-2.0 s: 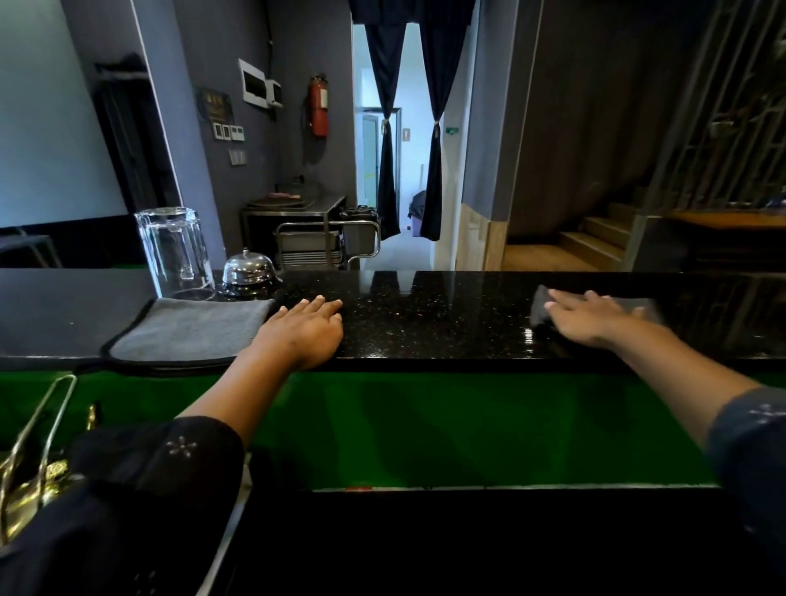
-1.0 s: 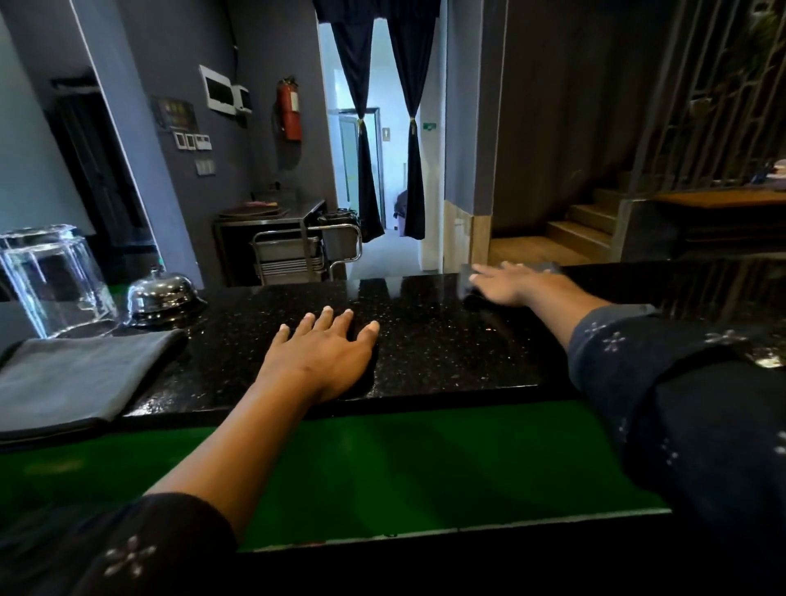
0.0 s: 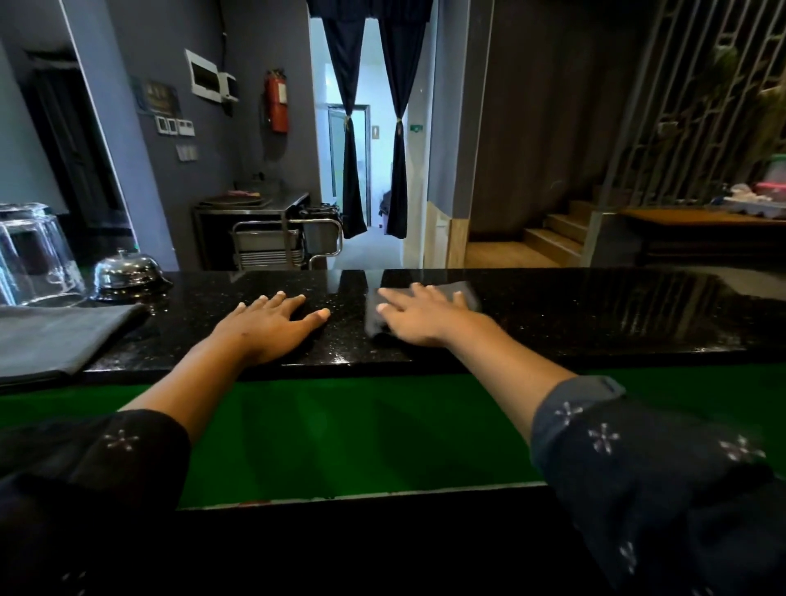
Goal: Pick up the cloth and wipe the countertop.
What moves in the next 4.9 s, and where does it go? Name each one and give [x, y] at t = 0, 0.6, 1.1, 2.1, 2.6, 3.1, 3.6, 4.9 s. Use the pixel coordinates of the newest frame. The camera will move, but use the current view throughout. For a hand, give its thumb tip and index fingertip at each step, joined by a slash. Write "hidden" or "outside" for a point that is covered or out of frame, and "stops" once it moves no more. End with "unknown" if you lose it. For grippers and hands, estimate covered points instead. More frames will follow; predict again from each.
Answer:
dark gray folded cloth: [420, 308] [519, 310] [552, 299] [615, 335] [699, 345] [756, 312] [675, 276] [564, 312]
left hand: [325, 313]/[302, 294] [410, 304]/[382, 287] [501, 322]/[479, 298] [483, 324]/[477, 303] [563, 319]/[545, 310] [652, 318]/[626, 297] [656, 316]/[633, 295] [293, 324]/[276, 310]
right hand: [379, 303]/[380, 287] [479, 303]/[474, 287] [516, 291]/[521, 277] [583, 321]/[567, 302] [666, 329]/[642, 310] [721, 302]/[703, 290] [662, 270]/[660, 263] [525, 305]/[517, 291]

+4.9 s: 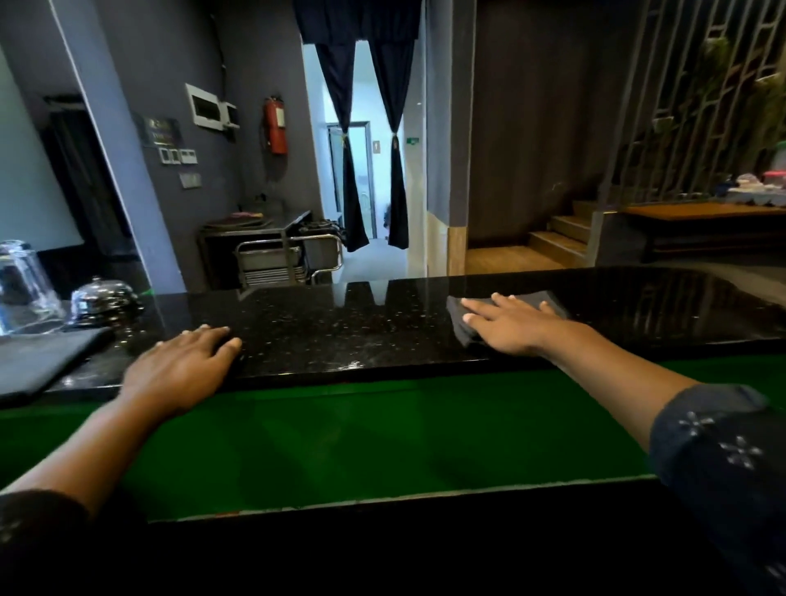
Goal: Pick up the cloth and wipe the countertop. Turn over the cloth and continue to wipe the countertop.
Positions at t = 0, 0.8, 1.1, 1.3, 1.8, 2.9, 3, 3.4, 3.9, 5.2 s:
dark gray folded cloth: [506, 316] [354, 315] [272, 353] [299, 330] [141, 348] [178, 378] [163, 393] outside outside outside
left hand: [238, 340]/[229, 326] [229, 339]/[228, 318] [202, 332]/[202, 313] [98, 349]/[104, 327] [76, 341]/[96, 324] [169, 350]/[150, 336] [146, 346]/[130, 335] outside outside outside
right hand: [465, 311]/[464, 297] [323, 312]/[333, 296] [251, 347]/[257, 325] [278, 328]/[289, 310] [110, 350]/[131, 329] [230, 327]/[242, 320] [225, 329]/[239, 321] [124, 386]/[142, 377] outside outside

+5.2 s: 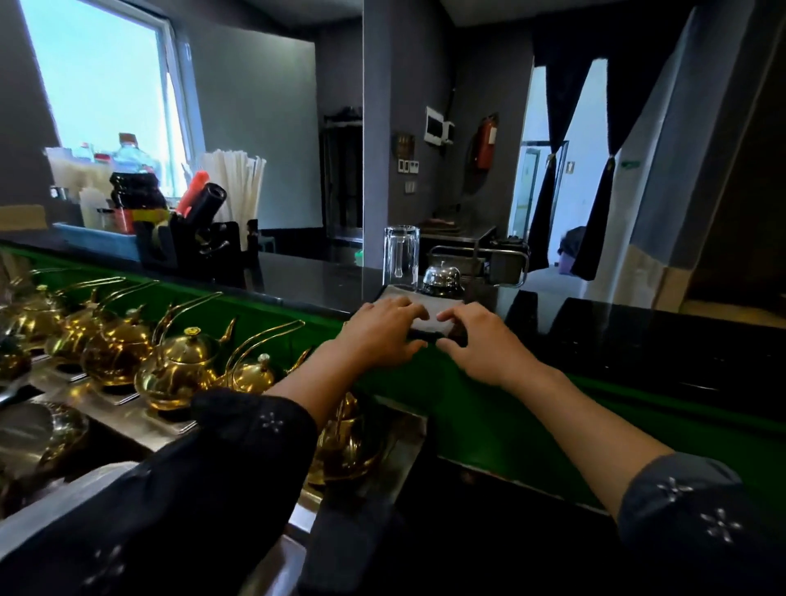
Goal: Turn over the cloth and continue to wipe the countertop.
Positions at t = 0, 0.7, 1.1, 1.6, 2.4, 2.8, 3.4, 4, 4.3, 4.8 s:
gray and lime green cloth: [429, 313] [454, 313] [550, 407] [614, 442] [537, 327] [528, 337] [565, 327] [548, 325] [532, 343] [637, 348]
left hand: [427, 343]/[431, 312] [459, 313]/[461, 320] [540, 327]/[566, 356] [646, 367]/[670, 394] [451, 268]/[463, 278] [443, 269]/[437, 273] [436, 297]/[438, 292] stops
right hand: [436, 340]/[436, 315] [467, 312]/[477, 307] [534, 319]/[547, 346] [623, 362]/[612, 373] [644, 256]/[640, 272] [615, 290]/[622, 289] [495, 295]/[501, 286] [476, 295]/[480, 287] [456, 314]/[458, 298] [568, 309]/[579, 301]

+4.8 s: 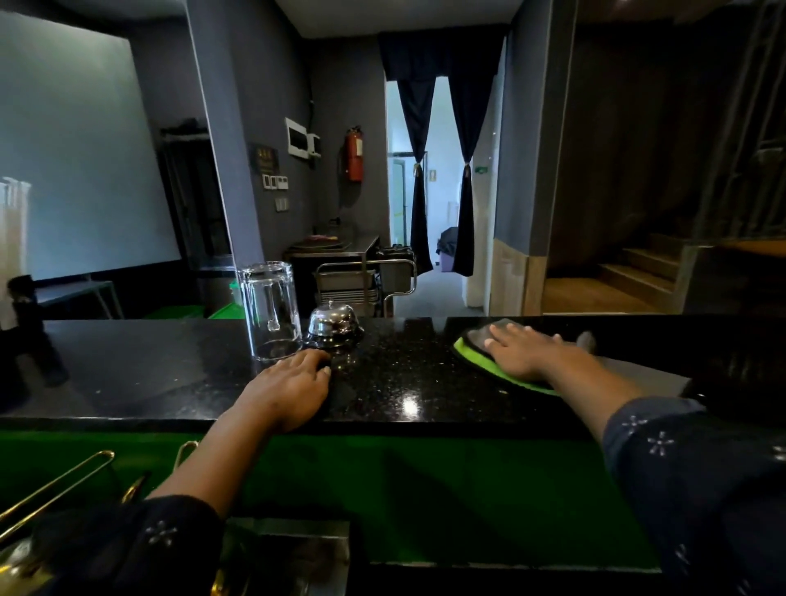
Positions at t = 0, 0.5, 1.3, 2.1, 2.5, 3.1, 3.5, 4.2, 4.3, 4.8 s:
gray and lime green cloth: [559, 365] [465, 414] [465, 377] [428, 404] [523, 407] [376, 426] [487, 407] [524, 414] [522, 408] [464, 401]
left hand: [330, 362]/[332, 351] [331, 363]/[331, 352] [332, 361]/[332, 349] [334, 343]/[326, 339] [316, 353]/[313, 341] [273, 365]/[276, 356] [265, 359]/[277, 354] [269, 370]/[273, 360] [272, 374]/[273, 364] [375, 362]/[358, 343]
right hand: [486, 338]/[493, 324] [358, 387]/[365, 358] [387, 338]/[382, 324] [369, 345]/[375, 328] [462, 352]/[462, 334] [305, 371]/[317, 348] [422, 349]/[432, 333] [457, 351]/[465, 333] [465, 349]/[472, 332] [413, 342]/[417, 326]

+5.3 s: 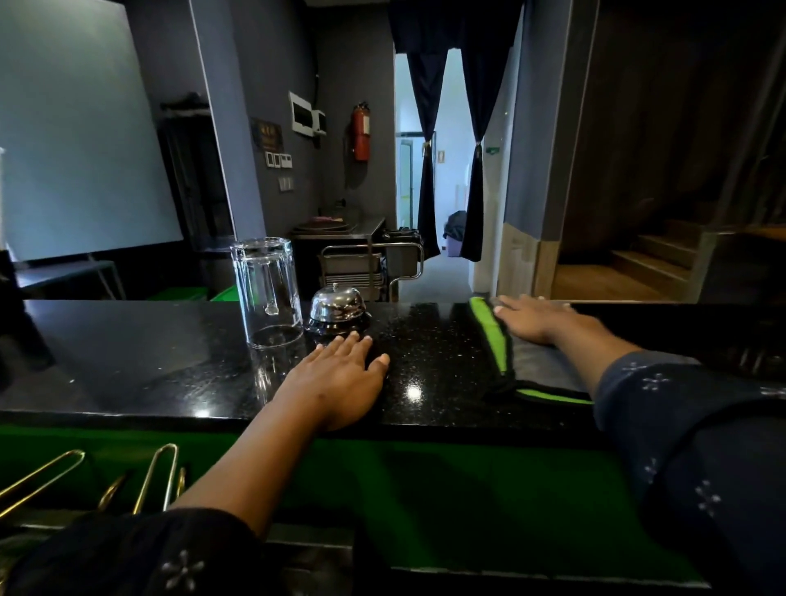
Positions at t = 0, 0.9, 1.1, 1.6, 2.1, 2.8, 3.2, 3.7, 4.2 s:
gray and lime green cloth: [540, 354] [594, 389] [501, 412] [434, 362] [584, 363] [638, 423] [518, 432] [435, 351] [469, 440]
right hand: [497, 306]/[502, 297] [537, 323]/[548, 308] [445, 346]/[447, 323] [396, 312]/[402, 299] [526, 309]/[535, 300] [551, 335]/[558, 318] [443, 367]/[437, 338] [397, 307]/[399, 295] [400, 366]/[399, 339]

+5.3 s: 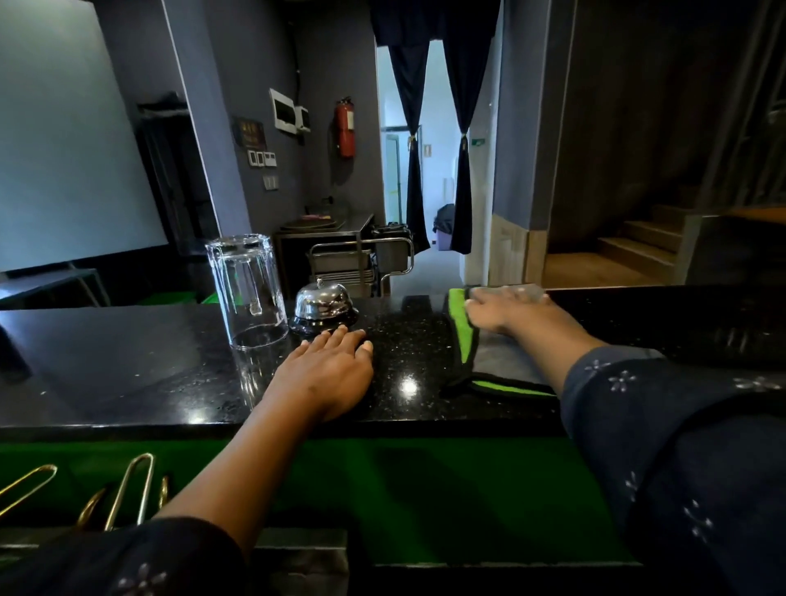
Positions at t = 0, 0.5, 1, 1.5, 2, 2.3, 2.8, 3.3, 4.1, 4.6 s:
gray and lime green cloth: [506, 347] [594, 394] [603, 433] [593, 366] [670, 354] [552, 348] [651, 361] [681, 405] [659, 385] [666, 427]
left hand: [370, 342]/[364, 322] [367, 343]/[363, 326] [384, 338]/[371, 325] [509, 345]/[486, 325] [510, 343]/[491, 321] [508, 341]/[491, 319] [507, 341]/[490, 319] [511, 343]/[488, 322] [542, 333]/[491, 325] [519, 336]/[491, 323]
right hand: [470, 303]/[478, 288] [532, 336]/[525, 314] [542, 381]/[516, 346] [553, 310]/[546, 294] [607, 305]/[593, 292] [504, 304]/[495, 289] [579, 304]/[569, 290] [613, 348]/[587, 323] [589, 316]/[588, 300] [606, 363]/[573, 332]

